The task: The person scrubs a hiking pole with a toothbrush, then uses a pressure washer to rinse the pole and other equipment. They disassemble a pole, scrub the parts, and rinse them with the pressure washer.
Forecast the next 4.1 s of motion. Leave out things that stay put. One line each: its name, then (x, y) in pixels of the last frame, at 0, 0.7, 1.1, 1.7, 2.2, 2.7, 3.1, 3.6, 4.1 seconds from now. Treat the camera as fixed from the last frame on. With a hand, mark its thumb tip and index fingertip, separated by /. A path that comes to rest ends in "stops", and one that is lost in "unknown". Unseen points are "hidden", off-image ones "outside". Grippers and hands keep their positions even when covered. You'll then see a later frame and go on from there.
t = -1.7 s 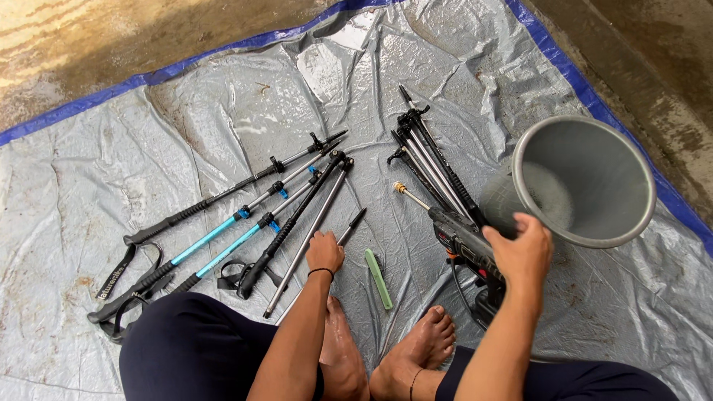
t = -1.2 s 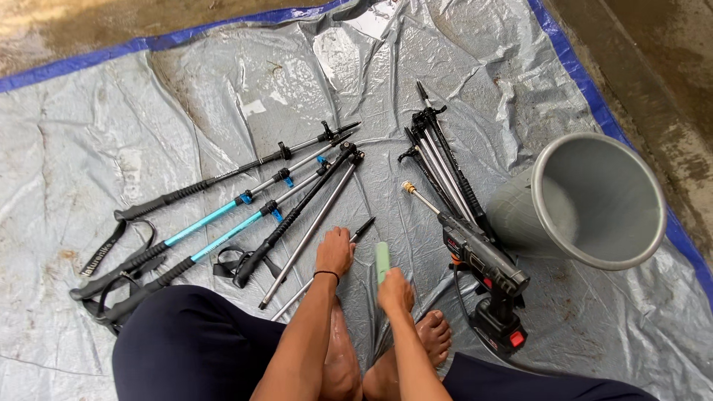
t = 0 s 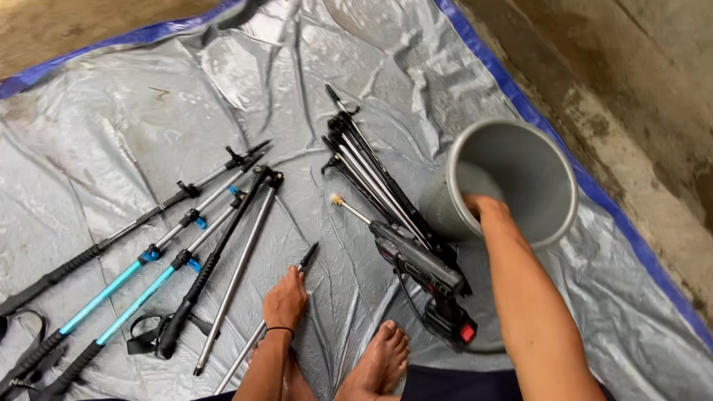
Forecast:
green scrubbing brush: hidden (491, 208) (450, 205) (326, 264) (326, 261) (342, 230) (359, 219) (448, 218) (350, 259)
silver pole section with black tip: (269, 320) (274, 315) (277, 316) (270, 330) (272, 327) (267, 314) (304, 270) (260, 269) (126, 238)
left hand: (302, 275)/(296, 279) (307, 276)/(301, 280) (308, 276)/(302, 280) (302, 284)/(299, 293) (301, 286)/(298, 294) (326, 239)/(321, 271) (336, 203)/(344, 252) (367, 233)/(338, 259) outside
right hand: (462, 205)/(473, 213) (486, 206)/(480, 206) (455, 212)/(443, 210) (316, 276)/(331, 274) (318, 277)/(332, 277) (345, 246)/(341, 248) (372, 232)/(350, 229) (391, 220)/(394, 206) (330, 243)/(323, 252)

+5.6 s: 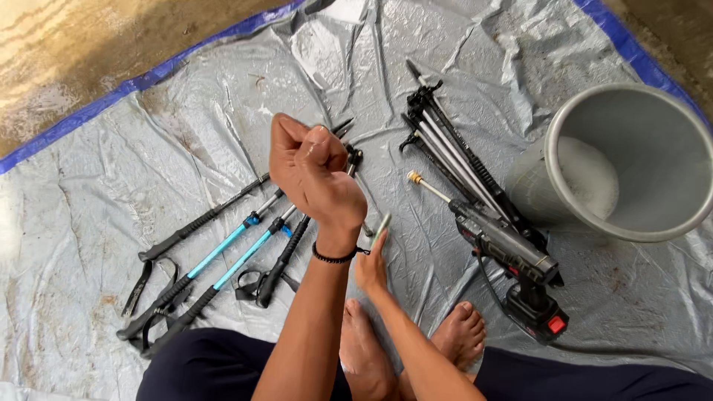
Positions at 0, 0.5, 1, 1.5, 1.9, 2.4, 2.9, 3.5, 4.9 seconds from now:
green scrubbing brush: (380, 232) (367, 245) (365, 242) (373, 242) (364, 245) (377, 233) (370, 235) (373, 236) (374, 231)
left hand: (323, 126)/(320, 149) (306, 135)/(337, 177) (297, 142)/(323, 170) (280, 141)/(304, 155) (298, 143)/(323, 164) (300, 146)/(328, 169) (299, 142)/(332, 179) (309, 141)/(317, 190) (260, 161)/(299, 179)
right hand: (363, 260)/(384, 230) (352, 261)/(376, 238) (358, 251)/(368, 239) (363, 246)/(371, 238) (357, 253)/(374, 239) (365, 244)/(381, 232) (354, 251)/(375, 235) (363, 256)/(380, 225) (364, 254)/(382, 223)

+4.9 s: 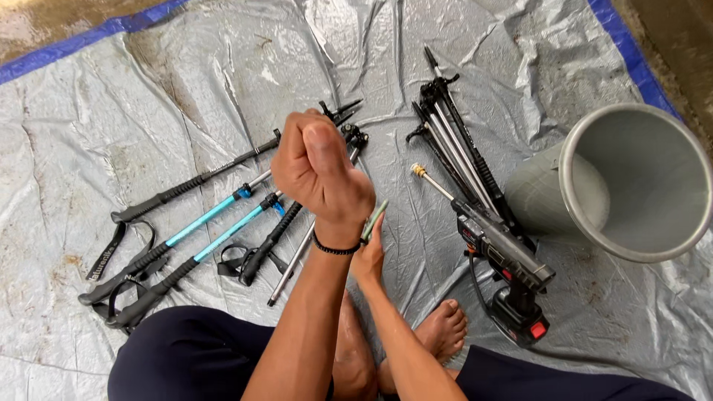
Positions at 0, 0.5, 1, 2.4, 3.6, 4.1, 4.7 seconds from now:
green scrubbing brush: (374, 221) (376, 217) (375, 219) (365, 235) (372, 227) (360, 239) (374, 217)
silver pole section with black tip: hidden (361, 220) (361, 222) (350, 225) hidden (357, 220) (377, 229)
left hand: (308, 127)/(341, 154) (306, 122)/(334, 169) (303, 127)/(327, 144) (304, 138)/(333, 165) (285, 114)/(327, 145) (291, 116)/(330, 151) (331, 119)/(343, 160)
right hand: (360, 243)/(383, 213) (361, 240)/(382, 211) (363, 244)/(382, 213) (357, 251)/(378, 226) (359, 246)/(381, 218) (352, 255)/(372, 227) (361, 235)/(383, 211)

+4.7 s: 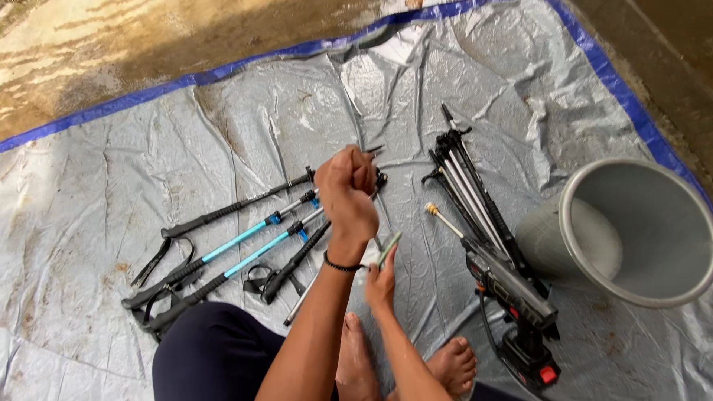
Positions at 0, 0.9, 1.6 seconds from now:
green scrubbing brush: (387, 251) (388, 245) (381, 267)
left hand: (346, 158)/(354, 189) (358, 151)/(373, 188) (359, 158)/(369, 181)
right hand: (373, 267)/(396, 246) (369, 290)/(389, 265) (370, 276)/(392, 257)

